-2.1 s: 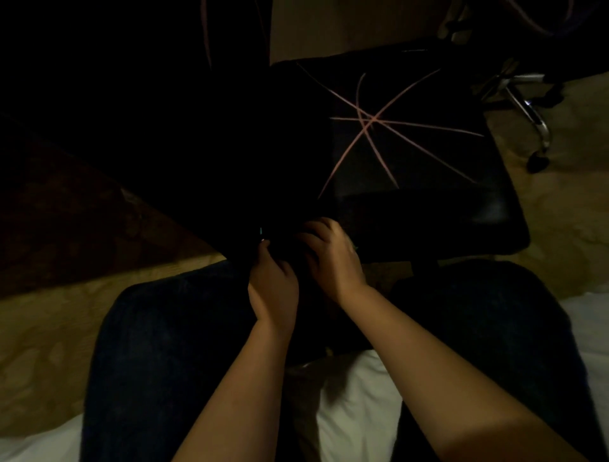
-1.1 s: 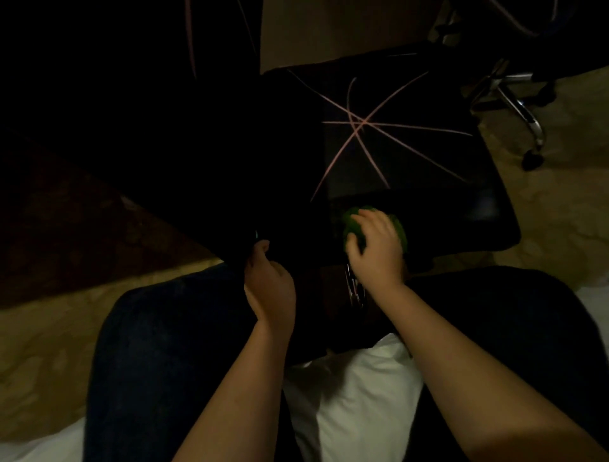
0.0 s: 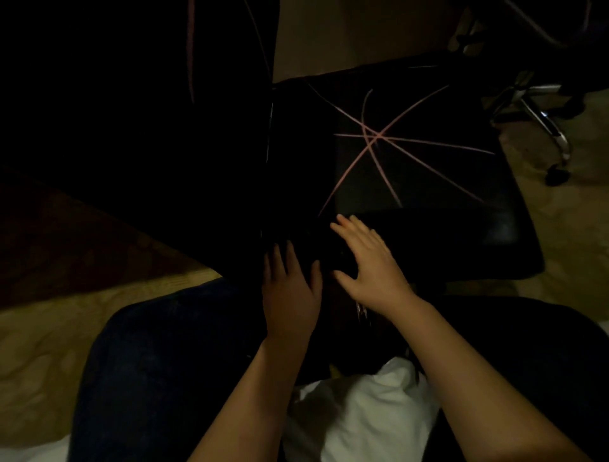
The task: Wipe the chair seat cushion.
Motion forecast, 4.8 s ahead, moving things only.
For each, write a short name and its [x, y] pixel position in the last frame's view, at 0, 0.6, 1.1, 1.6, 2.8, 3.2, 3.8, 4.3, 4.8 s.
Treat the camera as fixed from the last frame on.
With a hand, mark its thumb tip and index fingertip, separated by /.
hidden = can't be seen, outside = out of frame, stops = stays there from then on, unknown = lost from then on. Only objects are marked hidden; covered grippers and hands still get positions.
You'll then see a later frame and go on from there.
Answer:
green cleaning cloth: [287, 243] [296, 227] [292, 195] [289, 185] hidden hidden hidden [274, 205] hidden
black swivel chair with pink star stitching: [375, 139] [384, 135] [381, 133] [377, 132] [380, 132] [379, 128] [376, 124] [379, 128] [381, 126]
left hand: [308, 265]/[285, 246] [289, 231]/[278, 212] [281, 193]/[273, 177] [275, 177]/[273, 176] [284, 200]/[272, 184] [287, 156]/[277, 142] [285, 155]/[275, 151] [271, 210]/[262, 207] [279, 181]/[267, 163]
right hand: [331, 270]/[329, 220] [366, 236]/[367, 212] [375, 222]/[371, 214] [366, 222]/[363, 215] [363, 224]/[357, 214] [357, 220]/[351, 211] [356, 217]/[349, 209] [357, 220]/[351, 210] [353, 217]/[346, 209]

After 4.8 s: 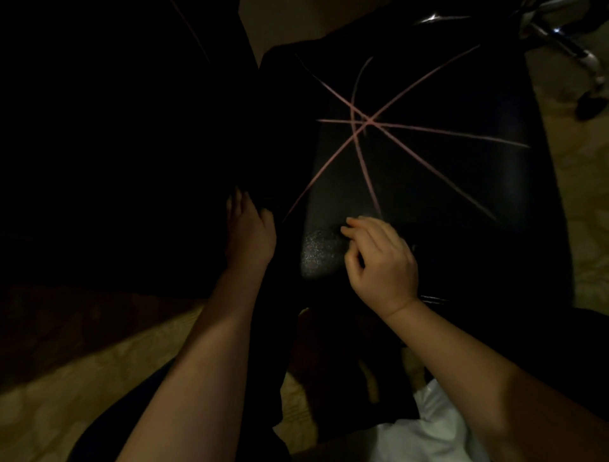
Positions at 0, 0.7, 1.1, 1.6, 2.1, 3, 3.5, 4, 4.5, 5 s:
green cleaning cloth: hidden hidden [263, 236] [258, 246] [261, 251] [265, 260] [280, 205] [292, 219] [305, 234] [321, 253]
left hand: [257, 211]/[238, 191] [260, 173]/[248, 163] [259, 240]/[243, 222] [256, 257]/[229, 236] [252, 185]/[236, 166] [260, 270]/[242, 254] [283, 215]/[256, 193] [264, 187]/[247, 165] [306, 246]/[284, 209] [324, 267]/[295, 230]
right hand: [356, 243]/[345, 232] [357, 242]/[346, 231] [359, 245]/[347, 233] [360, 243]/[348, 232] [352, 242]/[341, 230] [360, 242]/[349, 231] [356, 244]/[346, 232] [340, 242]/[332, 230] [401, 233]/[388, 225] [485, 205]/[484, 185]

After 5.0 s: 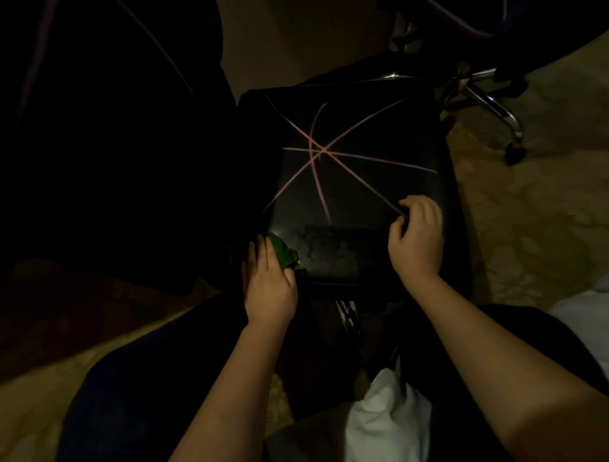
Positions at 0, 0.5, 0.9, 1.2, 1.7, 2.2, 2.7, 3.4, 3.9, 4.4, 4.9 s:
green cleaning cloth: [280, 252] [253, 219] [230, 211] [253, 230] [282, 255] [241, 234] [213, 215] [268, 263] [214, 238] [209, 256] [240, 290]
black swivel chair with pink star stitching: [322, 152] [323, 154] [326, 158] [329, 158] [330, 159] [329, 163] [327, 167] stops
left hand: [282, 263]/[260, 232] [254, 229]/[240, 202] [251, 223]/[237, 198] [283, 248]/[266, 218] [313, 278]/[292, 243] [271, 259]/[251, 227] [238, 233]/[221, 205] [303, 292]/[278, 254] [244, 251]/[217, 226] [222, 268]/[199, 245] [283, 311]/[254, 283]
right hand: [403, 218]/[403, 203] [348, 249]/[343, 236] [322, 255]/[313, 244] [381, 246]/[377, 230] [380, 253]/[377, 234] [334, 271]/[339, 255] [343, 238]/[344, 226] [351, 238]/[355, 220] [350, 237]/[351, 222] [349, 238]/[350, 223] [354, 237]/[355, 222]

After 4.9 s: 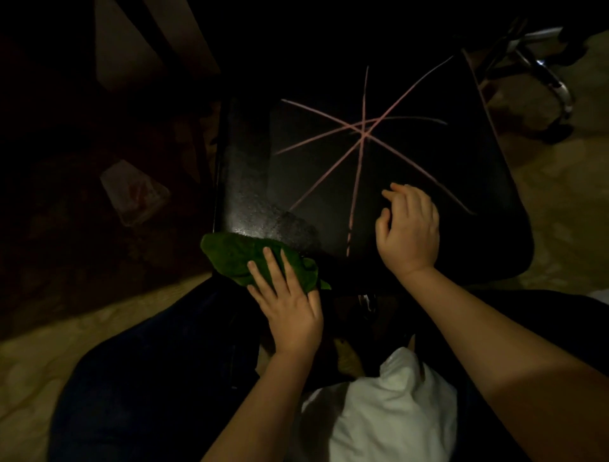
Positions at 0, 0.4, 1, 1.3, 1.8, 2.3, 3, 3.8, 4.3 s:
green cleaning cloth: [262, 261] [292, 239] [282, 225] [237, 222] [279, 225] [379, 215] [456, 233] [340, 236] [333, 255]
left hand: [306, 286]/[276, 255] [342, 267]/[314, 233] [327, 255]/[296, 221] [275, 245]/[246, 215] [322, 250]/[295, 215] [413, 283]/[410, 239] [292, 243]/[268, 210] [292, 246]/[267, 215] [285, 245]/[267, 213]
right hand: [388, 212]/[390, 196] [384, 214]/[385, 197] [378, 216]/[380, 199] [373, 216]/[375, 200] [373, 216]/[374, 200] [391, 233]/[378, 215] [451, 250]/[464, 231] [314, 254]/[312, 225] [326, 280]/[308, 260]

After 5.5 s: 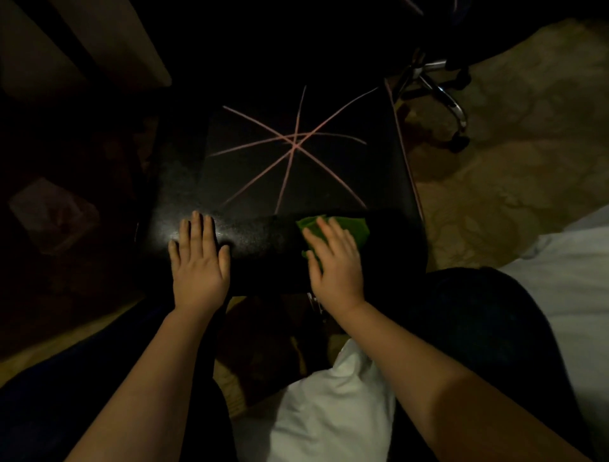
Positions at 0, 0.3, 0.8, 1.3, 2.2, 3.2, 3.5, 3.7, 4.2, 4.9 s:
green cleaning cloth: [333, 235] [277, 244] [330, 235] [378, 211] [283, 253] [363, 212] [332, 243] [321, 275] [323, 352] [308, 346]
black swivel chair with pink star stitching: [294, 146] [293, 146] [294, 147] [294, 149] [287, 152] [288, 152] [288, 155] [289, 161] [291, 187] [283, 173]
left hand: [223, 246]/[202, 217] [215, 248]/[188, 225] [245, 250]/[192, 234] [222, 242]/[173, 220] [241, 248]/[219, 225] [266, 248]/[215, 226] [264, 259]/[234, 236] [272, 290]/[258, 260] [313, 372]/[296, 326] [303, 362]/[294, 354]
right hand: [316, 253]/[311, 231] [264, 271]/[249, 245] [318, 263]/[307, 238] [376, 222]/[370, 203] [268, 287]/[256, 266] [354, 223]/[346, 209] [323, 250]/[317, 225] [321, 266]/[326, 234] [324, 367]/[330, 315] [311, 357]/[319, 341]

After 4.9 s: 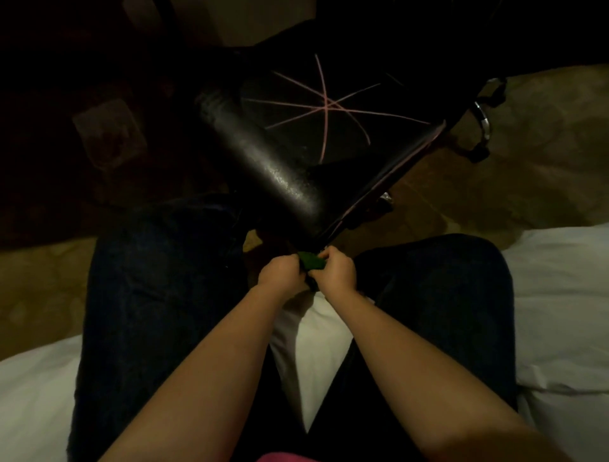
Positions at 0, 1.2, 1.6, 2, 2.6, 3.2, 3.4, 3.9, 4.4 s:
green cleaning cloth: [310, 262] [300, 242] [297, 248] [356, 218] [315, 243] [324, 221] [348, 204] [321, 228] [350, 205]
left hand: [304, 271]/[298, 267] [293, 254]/[291, 256] [283, 257]/[281, 255] [288, 256]/[286, 252] [297, 259]/[300, 252] [308, 238]/[296, 219] [310, 254]/[307, 211] [308, 250]/[304, 210] [300, 246]/[295, 206]
right hand: [311, 271]/[320, 261] [303, 254]/[296, 242] [315, 261]/[301, 252] [364, 235]/[357, 221] [322, 260]/[314, 246] [332, 239]/[327, 218] [353, 219]/[351, 198] [333, 245]/[320, 225] [358, 221]/[354, 201]

